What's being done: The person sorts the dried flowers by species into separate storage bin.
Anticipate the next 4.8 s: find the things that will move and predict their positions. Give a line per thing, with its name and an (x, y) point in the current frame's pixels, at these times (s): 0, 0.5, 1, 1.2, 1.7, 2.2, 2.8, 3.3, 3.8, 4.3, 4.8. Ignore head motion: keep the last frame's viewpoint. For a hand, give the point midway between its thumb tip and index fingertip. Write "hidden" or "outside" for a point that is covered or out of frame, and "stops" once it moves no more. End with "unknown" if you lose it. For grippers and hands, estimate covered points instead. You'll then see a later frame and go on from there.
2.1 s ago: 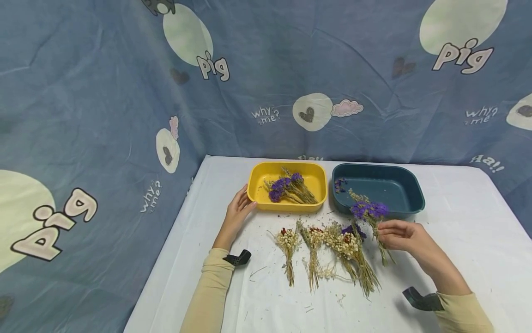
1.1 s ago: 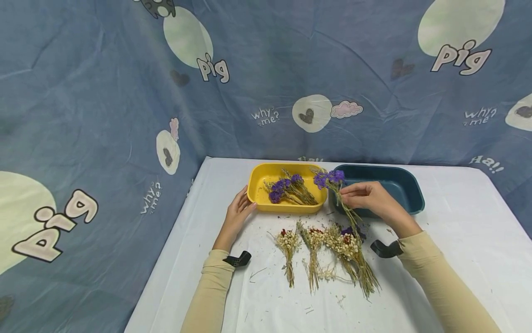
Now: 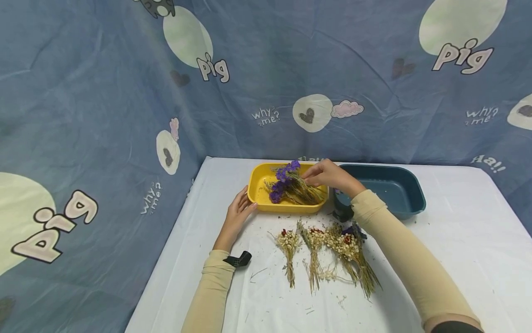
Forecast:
purple dried flower bunch: (297, 179) (292, 184) stops
right hand: (294, 180) (289, 187) (289, 192) (293, 189) (307, 185) (326, 192) (348, 217) (357, 246) (354, 257) (357, 256) (362, 248)

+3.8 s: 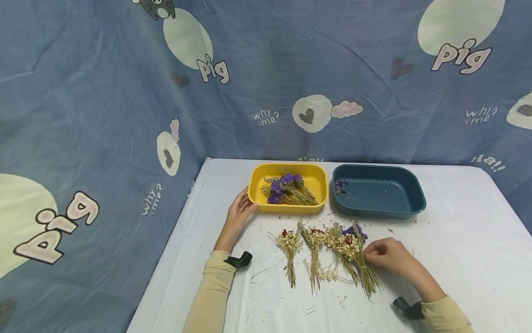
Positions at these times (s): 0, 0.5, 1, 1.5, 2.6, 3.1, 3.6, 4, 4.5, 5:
purple dried flower bunch: (361, 241) (363, 240) (367, 237) (368, 232) (352, 211) (340, 196) (325, 187) (312, 182) (304, 181) (303, 181)
right hand: (355, 257) (358, 255) (363, 248) (365, 241) (349, 220) (334, 205) (319, 194) (308, 188) (299, 186) (300, 188)

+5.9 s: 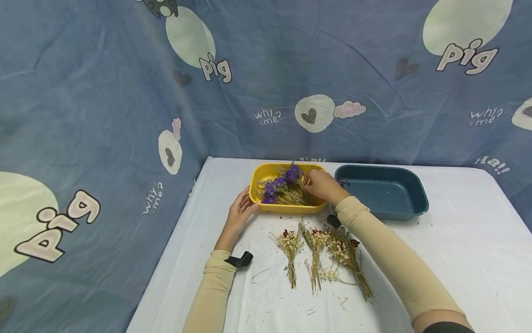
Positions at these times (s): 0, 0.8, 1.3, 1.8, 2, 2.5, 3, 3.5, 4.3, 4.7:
cream and red dried flower bunch: (349, 256) (351, 256) (361, 257) (374, 264) stops
left hand: (247, 194) (247, 194) (246, 194) (245, 194) (245, 194) (239, 197) (268, 233) (282, 257) stops
right hand: (295, 187) (306, 181) (345, 172) (396, 176) (406, 185) (407, 198) stops

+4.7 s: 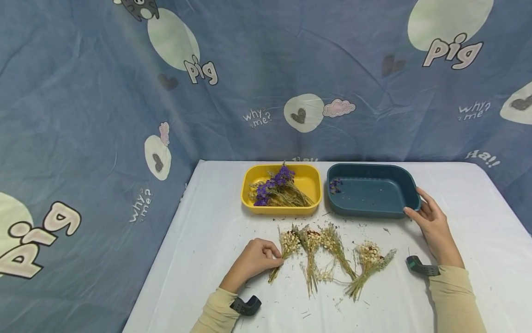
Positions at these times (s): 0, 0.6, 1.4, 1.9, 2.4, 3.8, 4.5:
cream and red dried flower bunch: (287, 250) (282, 244) (287, 242) (289, 236) (296, 229) (344, 190) (358, 181)
left hand: (276, 259) (273, 255) (273, 250) (276, 245) (283, 237) (330, 200) (344, 189)

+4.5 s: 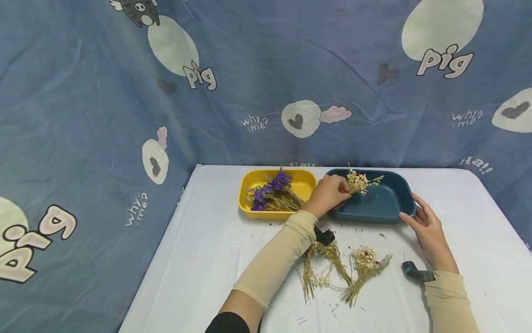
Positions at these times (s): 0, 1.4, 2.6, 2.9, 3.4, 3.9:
cream and red dried flower bunch: (355, 186) (355, 197) stops
left hand: (341, 194) (341, 193) (308, 216) (302, 228) (301, 254) (302, 263)

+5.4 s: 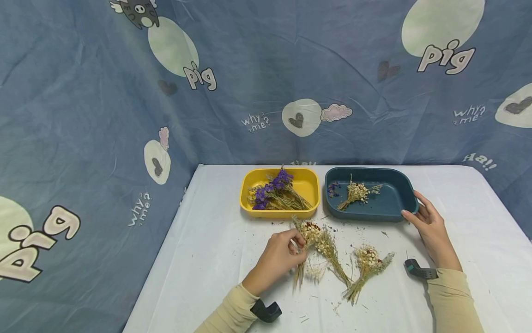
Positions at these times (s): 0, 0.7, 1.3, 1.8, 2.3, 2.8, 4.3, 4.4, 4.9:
cream and red dried flower bunch: (306, 242) (317, 241) (322, 232) (328, 220) (341, 209) (355, 198) (372, 194) (372, 196) (369, 203)
left hand: (298, 249) (305, 249) (310, 239) (315, 227) (328, 216) (341, 206) (357, 198) (356, 199) (352, 200)

